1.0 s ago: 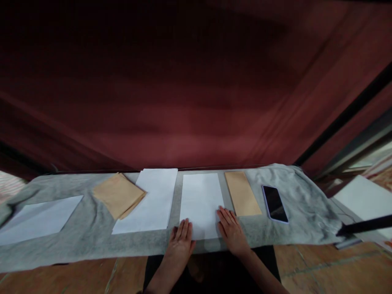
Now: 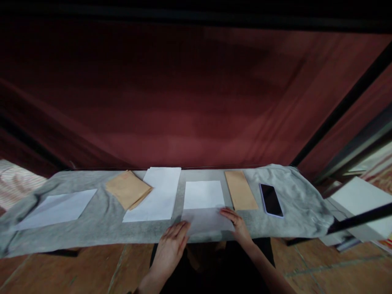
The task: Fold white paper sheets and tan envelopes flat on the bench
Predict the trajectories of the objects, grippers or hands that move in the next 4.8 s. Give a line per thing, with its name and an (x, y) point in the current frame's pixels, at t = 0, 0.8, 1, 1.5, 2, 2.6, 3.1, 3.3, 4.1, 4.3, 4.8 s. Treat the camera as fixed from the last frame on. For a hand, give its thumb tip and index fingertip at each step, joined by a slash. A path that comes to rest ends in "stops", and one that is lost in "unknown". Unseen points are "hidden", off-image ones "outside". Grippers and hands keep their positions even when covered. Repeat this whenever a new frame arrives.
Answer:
white paper sheet: (205, 207) (204, 197) (204, 197) (204, 195) (204, 197) (204, 197) (204, 197) (203, 196) (207, 189) (204, 196) (204, 200)
left hand: (181, 236)/(190, 224) (185, 208)/(184, 214) (185, 206)/(184, 213) (185, 203)/(186, 208) (185, 204)/(184, 198) (199, 198)/(195, 189) (191, 198)/(185, 192) (189, 197)/(186, 193) (196, 200)/(191, 192) (190, 201)/(185, 187) (187, 202)/(187, 192)
right hand: (226, 224)/(219, 214) (224, 209)/(221, 209) (223, 208)/(221, 208) (223, 204)/(224, 200) (222, 205)/(222, 194) (207, 197)/(209, 188) (210, 197)/(215, 187) (211, 196)/(215, 188) (218, 189)/(215, 183) (220, 199)/(224, 193) (224, 208)/(222, 200)

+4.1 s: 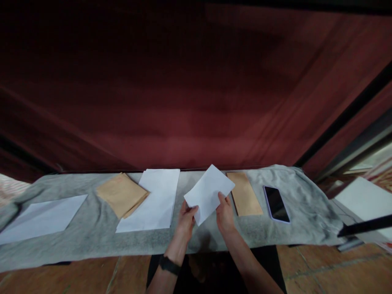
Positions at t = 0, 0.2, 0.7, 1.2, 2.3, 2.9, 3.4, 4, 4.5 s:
white paper sheet: (209, 194) (205, 201) stops
left hand: (197, 206)/(192, 197) (190, 207)/(184, 192) (187, 208)/(187, 196) (202, 216)/(203, 202) (201, 204)/(202, 193) (199, 202)/(195, 192) (200, 202)/(197, 191) (199, 220)/(196, 206) (209, 234)/(206, 216)
right hand: (222, 194)/(217, 188) (223, 204)/(226, 197) (227, 214)/(225, 205) (206, 213)/(204, 202) (204, 200)/(204, 192) (209, 198)/(214, 188) (215, 205)/(219, 193) (211, 229)/(215, 212) (216, 232)/(222, 214)

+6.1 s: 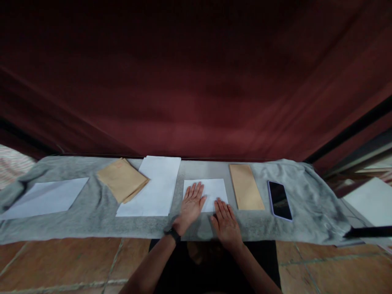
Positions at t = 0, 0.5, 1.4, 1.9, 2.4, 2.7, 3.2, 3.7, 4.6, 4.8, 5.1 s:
left hand: (204, 198)/(204, 186) (208, 220)/(213, 207) (199, 205)/(202, 192) (199, 194)/(197, 182) (203, 207)/(199, 192) (197, 208)/(192, 194) (193, 208)/(188, 195) (207, 223)/(204, 205) (207, 220)/(201, 202) (203, 211)/(203, 195) (200, 203)/(198, 189)
right hand: (214, 218)/(215, 202) (210, 191)/(208, 181) (208, 220)/(203, 207) (210, 216)/(206, 203) (213, 210)/(216, 196) (214, 210)/(220, 196) (220, 215)/(225, 200) (210, 222)/(213, 205) (210, 209)/(210, 196) (207, 206)/(206, 195) (208, 204)/(210, 192)

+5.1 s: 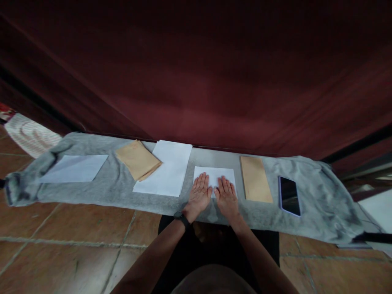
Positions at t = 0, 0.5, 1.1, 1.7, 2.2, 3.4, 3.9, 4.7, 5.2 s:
left hand: (209, 189)/(208, 176) (203, 184)/(200, 173) (211, 180)/(211, 170) (205, 177)/(202, 168) (207, 181)/(204, 171) (198, 186)/(195, 176) (199, 184)/(194, 174) (202, 188)/(198, 175) (199, 187)/(199, 175)
right hand: (217, 191)/(219, 180) (225, 189)/(231, 179) (215, 178)/(217, 170) (224, 178)/(229, 170) (221, 178)/(224, 170) (225, 185)/(231, 175) (213, 203)/(214, 188) (233, 189)/(232, 185) (237, 200)/(237, 191)

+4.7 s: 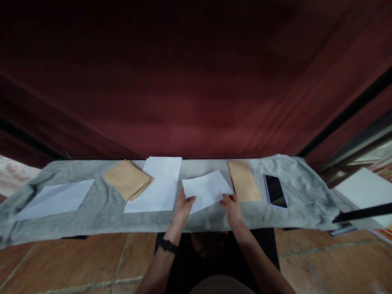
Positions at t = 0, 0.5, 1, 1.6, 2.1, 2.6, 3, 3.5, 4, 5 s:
left hand: (195, 197)/(190, 185) (191, 197)/(191, 185) (206, 209)/(208, 194) (198, 208)/(195, 194) (195, 207)/(190, 193) (206, 196)/(206, 185) (204, 192)/(203, 181) (198, 191)/(194, 181) (200, 192)/(197, 182) (202, 190)/(201, 180)
right hand: (224, 193)/(222, 190) (229, 204)/(229, 195) (207, 208)/(207, 195) (214, 209)/(218, 193) (219, 206)/(224, 193) (208, 193)/(207, 185) (208, 189)/(210, 180) (213, 187)/(219, 178) (215, 187)/(221, 178) (209, 187)/(211, 178)

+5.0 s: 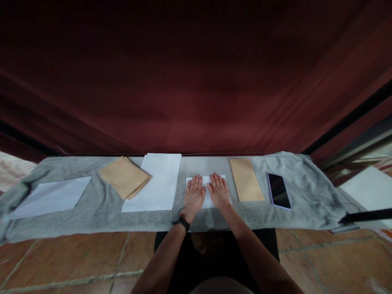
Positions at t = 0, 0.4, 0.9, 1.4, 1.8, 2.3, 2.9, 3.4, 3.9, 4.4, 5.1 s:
left hand: (202, 189)/(201, 179) (197, 189)/(194, 179) (204, 201)/(204, 188) (200, 203)/(196, 190) (194, 204)/(190, 192) (205, 208)/(205, 194) (204, 200)/(200, 188) (206, 193)/(204, 182) (204, 189)/(205, 179) (198, 188)/(195, 179) (206, 205)/(201, 192)
right hand: (209, 185)/(211, 176) (215, 186)/(221, 176) (208, 196)/(209, 185) (214, 201)/(218, 188) (220, 203)/(225, 190) (214, 212)/(212, 198) (219, 215)/(222, 199) (219, 209)/(220, 196) (208, 188)/(208, 179) (214, 186)/(219, 177) (216, 187)/(222, 177)

